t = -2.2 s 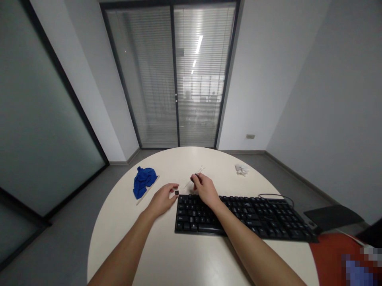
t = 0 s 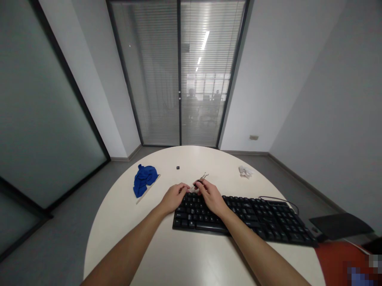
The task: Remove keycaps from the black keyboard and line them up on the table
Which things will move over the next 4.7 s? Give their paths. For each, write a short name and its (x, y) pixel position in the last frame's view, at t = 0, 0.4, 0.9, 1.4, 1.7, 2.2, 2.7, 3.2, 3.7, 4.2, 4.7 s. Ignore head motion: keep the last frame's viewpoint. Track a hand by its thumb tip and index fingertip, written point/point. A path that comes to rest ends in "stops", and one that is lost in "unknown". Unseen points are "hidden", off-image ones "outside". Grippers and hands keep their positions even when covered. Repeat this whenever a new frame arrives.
black keycap: hidden hidden hidden hidden hidden hidden (190, 192) (189, 191) (189, 190) (189, 190) (182, 183)
left hand: (187, 187)/(190, 189) (186, 193)/(190, 193) (187, 194)/(192, 191) (191, 194)/(193, 189) (192, 195)/(193, 188) (191, 196)/(191, 186) (190, 195)/(193, 191) (189, 195)/(190, 194) (190, 195)/(194, 190) (191, 193)/(194, 190) (180, 186)/(182, 182)

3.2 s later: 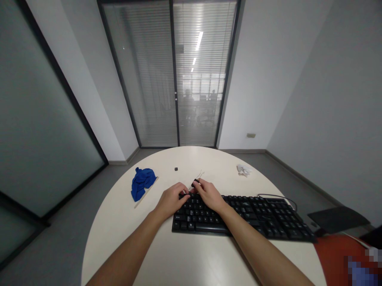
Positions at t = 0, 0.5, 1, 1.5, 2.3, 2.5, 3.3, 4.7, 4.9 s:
black keycap: (187, 192) (187, 192) (186, 191) (179, 185) (183, 170) (183, 168) (177, 168) stops
left hand: (188, 196)/(189, 195) (188, 196)/(192, 191) (189, 195)/(192, 191) (179, 187)/(180, 184) (183, 172)/(184, 171) (182, 169)/(184, 168) (177, 169)/(177, 168) (172, 170)/(174, 164) (174, 168)/(176, 164)
right hand: (194, 182)/(193, 188) (195, 181)/(193, 187) (196, 179)/(194, 183) (196, 180)/(194, 185) (190, 176)/(189, 182) stops

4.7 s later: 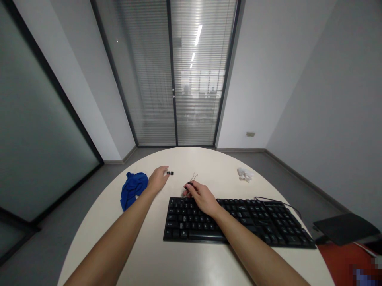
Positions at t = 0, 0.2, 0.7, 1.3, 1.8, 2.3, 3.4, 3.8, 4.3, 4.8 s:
left hand: (167, 174)/(169, 168) (168, 174)/(171, 169) (179, 190)/(181, 187) (181, 190)/(184, 191) (186, 200)/(189, 192) (187, 200)/(187, 192) (186, 201)/(187, 193) (186, 201)/(192, 196) (174, 191)/(177, 187) (175, 189)/(177, 185)

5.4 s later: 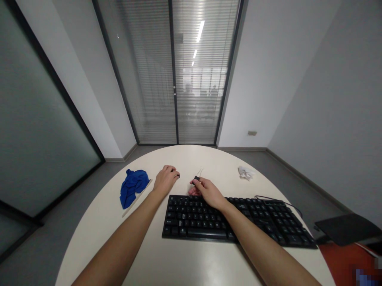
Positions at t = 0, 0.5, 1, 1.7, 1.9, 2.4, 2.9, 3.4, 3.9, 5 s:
wire keycap puller with black handle: (196, 179) (197, 179) (198, 178) (195, 180) (194, 180) (191, 185) (195, 183) (198, 180) stops
left hand: (179, 177)/(180, 176) (176, 172)/(178, 170) (180, 177)/(182, 173) (184, 191)/(188, 195) (184, 191)/(188, 195) (186, 194)/(190, 194) (187, 197)/(192, 194) (189, 199)/(191, 195) (189, 198)/(190, 194) (190, 198)/(193, 195)
right hand: (193, 179)/(190, 185) (193, 179)/(190, 185) (194, 179)/(191, 184) (193, 182)/(189, 187) (192, 181)/(189, 189) (189, 188)/(191, 196) (191, 186)/(192, 193) (192, 183)/(191, 187) (192, 185)/(189, 187) (192, 184)/(190, 184)

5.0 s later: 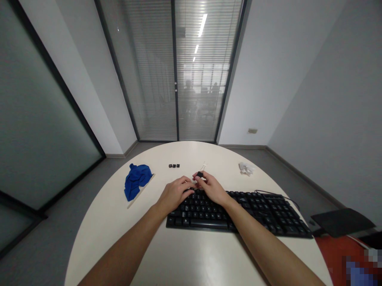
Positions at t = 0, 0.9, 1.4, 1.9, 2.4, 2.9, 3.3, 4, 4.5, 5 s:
black keycap: hidden hidden (186, 181) (184, 176) (184, 166) stops
left hand: (193, 191)/(196, 188) (193, 193)/(197, 189) (186, 183)/(187, 180) (184, 178)/(185, 176) (183, 167)/(185, 166) (181, 167)/(182, 165) (179, 167)/(181, 161) (170, 167)/(173, 165) stops

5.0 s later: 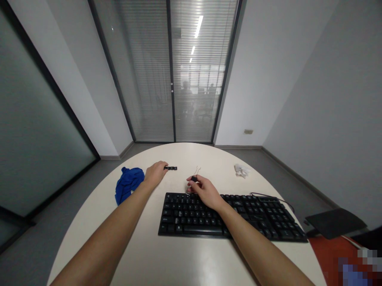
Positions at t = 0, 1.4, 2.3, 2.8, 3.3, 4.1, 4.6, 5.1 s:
left hand: (167, 170)/(168, 166) (183, 188)/(185, 190) (186, 192)/(188, 193) (185, 192)/(187, 193) (187, 196)/(188, 191) (187, 198)/(187, 191) (188, 200)/(194, 195) (189, 201)/(194, 201)
right hand: (190, 182)/(188, 181) (191, 179)/(189, 185) (193, 187)/(193, 190) (195, 183)/(194, 185) (192, 185)/(188, 181) stops

